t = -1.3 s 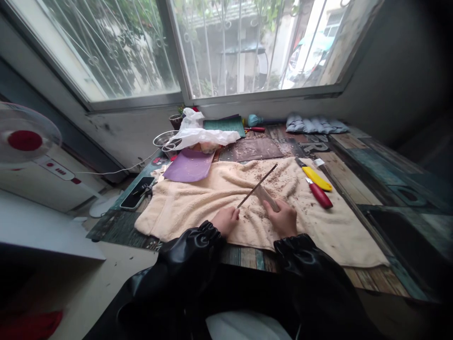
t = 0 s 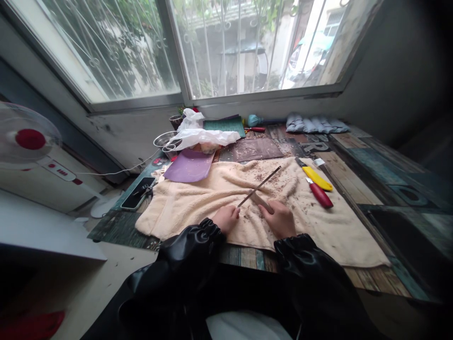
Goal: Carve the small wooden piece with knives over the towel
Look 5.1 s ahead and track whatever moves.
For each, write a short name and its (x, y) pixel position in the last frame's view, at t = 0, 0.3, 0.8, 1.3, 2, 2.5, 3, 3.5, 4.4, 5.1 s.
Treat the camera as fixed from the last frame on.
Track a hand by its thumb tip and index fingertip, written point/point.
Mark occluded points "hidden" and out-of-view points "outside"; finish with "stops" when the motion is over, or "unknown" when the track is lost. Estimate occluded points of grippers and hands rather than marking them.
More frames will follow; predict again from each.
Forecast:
thin saw blade with white wrapped grip: (252, 193) (251, 193) (249, 194) (247, 196) (245, 199) (237, 192) (243, 185) (262, 179) (240, 176) (240, 177)
small flat wooden piece: (262, 203) (262, 203) (263, 203) (263, 203) (262, 204) (260, 204) (268, 198) (269, 189) (252, 179) (251, 182)
left hand: (240, 209)/(239, 220) (239, 209)/(238, 220) (236, 211)/(235, 222) (235, 212)/(232, 224) (234, 216)/(232, 228) (228, 209)/(227, 221) (246, 199)/(250, 208) (264, 190)/(272, 196) (248, 182)/(254, 186) (246, 183)/(255, 184)
right hand: (262, 206)/(265, 210) (262, 207)/(265, 210) (262, 206)/(265, 210) (262, 206)/(265, 209) (261, 207)/(261, 205) (261, 208)/(261, 206) (275, 201)/(278, 194) (269, 201)/(271, 195) (254, 185)/(250, 184) (272, 180)/(274, 177)

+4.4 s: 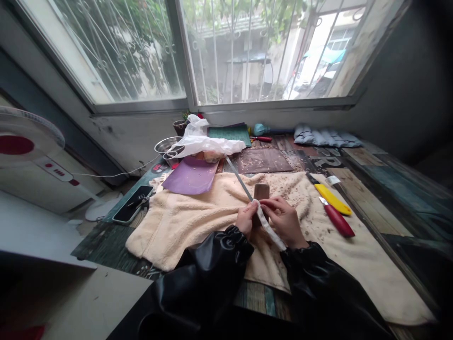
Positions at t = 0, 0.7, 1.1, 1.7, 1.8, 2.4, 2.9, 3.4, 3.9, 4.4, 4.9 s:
thin saw blade with white wrapped grip: (248, 194) (247, 195) (245, 188) (244, 190) (244, 190) (244, 193) (245, 188) (242, 193) (238, 191) (247, 178) (252, 176)
small flat wooden piece: (262, 198) (260, 200) (261, 200) (260, 200) (261, 200) (258, 202) (261, 201) (257, 201) (254, 199) (258, 200) (250, 200)
right hand: (264, 206)/(259, 203) (284, 201)/(287, 197) (261, 212)/(259, 211) (265, 210)/(263, 210) (266, 209)/(263, 209) (294, 200)/(289, 209) (265, 211)/(263, 210) (295, 200)/(291, 204) (259, 219)/(258, 226) (261, 215)/(262, 218) (262, 213)/(263, 217)

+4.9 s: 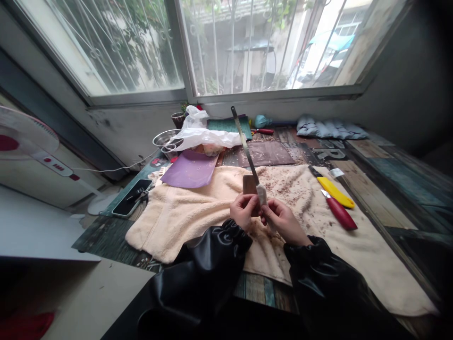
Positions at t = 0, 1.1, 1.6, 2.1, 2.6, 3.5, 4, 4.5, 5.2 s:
thin saw blade with white wrapped grip: (253, 168) (288, 165) (272, 170) (259, 173) (247, 178) (249, 175) (257, 173) (269, 170) (242, 178)
right hand: (263, 206)/(264, 210) (283, 195)/(275, 200) (274, 199)/(272, 198) (265, 205)/(263, 201) (265, 206)/(260, 205) (266, 205)/(263, 209) (270, 203)/(266, 206) (279, 200)/(273, 195) (264, 206)/(261, 200)

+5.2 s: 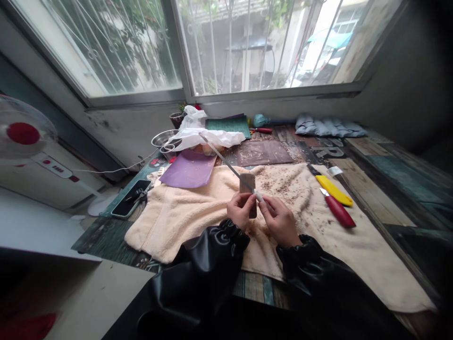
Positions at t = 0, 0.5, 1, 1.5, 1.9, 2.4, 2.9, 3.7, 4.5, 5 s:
thin saw blade with white wrapped grip: (240, 178) (248, 176) (273, 170) (261, 173) (258, 175) (259, 173) (264, 174) (261, 174) stops
left hand: (255, 196)/(254, 197) (254, 197)/(253, 199) (248, 195)/(251, 199) (259, 200)/(262, 197) (259, 200)/(262, 200) (260, 201)/(261, 203) (264, 203)/(265, 205) (263, 203)/(262, 204) (261, 203)/(261, 205) (259, 201)/(258, 200)
right hand: (262, 205)/(259, 199) (266, 203)/(264, 200) (278, 198)/(270, 198) (263, 204)/(255, 200) (263, 209)/(261, 205) (266, 204)/(261, 206) (266, 205)/(265, 199) (274, 200)/(273, 199) (268, 203)/(268, 202) (262, 209)/(258, 204)

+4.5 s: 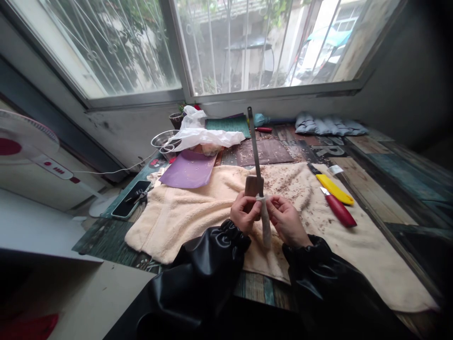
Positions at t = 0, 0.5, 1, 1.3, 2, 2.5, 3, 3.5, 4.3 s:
thin saw blade with white wrapped grip: (258, 175) (259, 174) (273, 176) (281, 177) (292, 209) (337, 198) (293, 207) (281, 217) (277, 212)
small flat wooden piece: (253, 194) (249, 192) (253, 195) (260, 200) (263, 210) (263, 210) (264, 211) stops
left hand: (260, 203)/(260, 205) (258, 201)/(258, 200) (265, 207)/(252, 207) (264, 211)/(262, 199) (262, 214)/(262, 206) (261, 214)/(263, 206) (262, 214)/(264, 209) (266, 213)/(263, 212) (269, 217)/(264, 216)
right hand: (267, 203)/(267, 202) (262, 208)/(258, 204) unknown

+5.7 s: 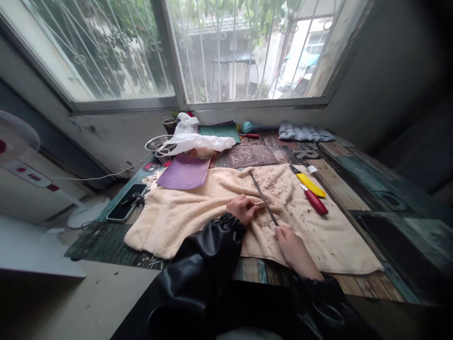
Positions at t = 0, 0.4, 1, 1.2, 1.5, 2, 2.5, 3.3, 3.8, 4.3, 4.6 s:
thin saw blade with white wrapped grip: (268, 208) (266, 203) (266, 203) (266, 203) (267, 206) (264, 199) stops
right hand: (275, 227)/(273, 237) (272, 221)/(270, 231) (277, 225)/(274, 233) (276, 225)/(273, 232) (275, 226)/(272, 232) (273, 220)/(270, 227) stops

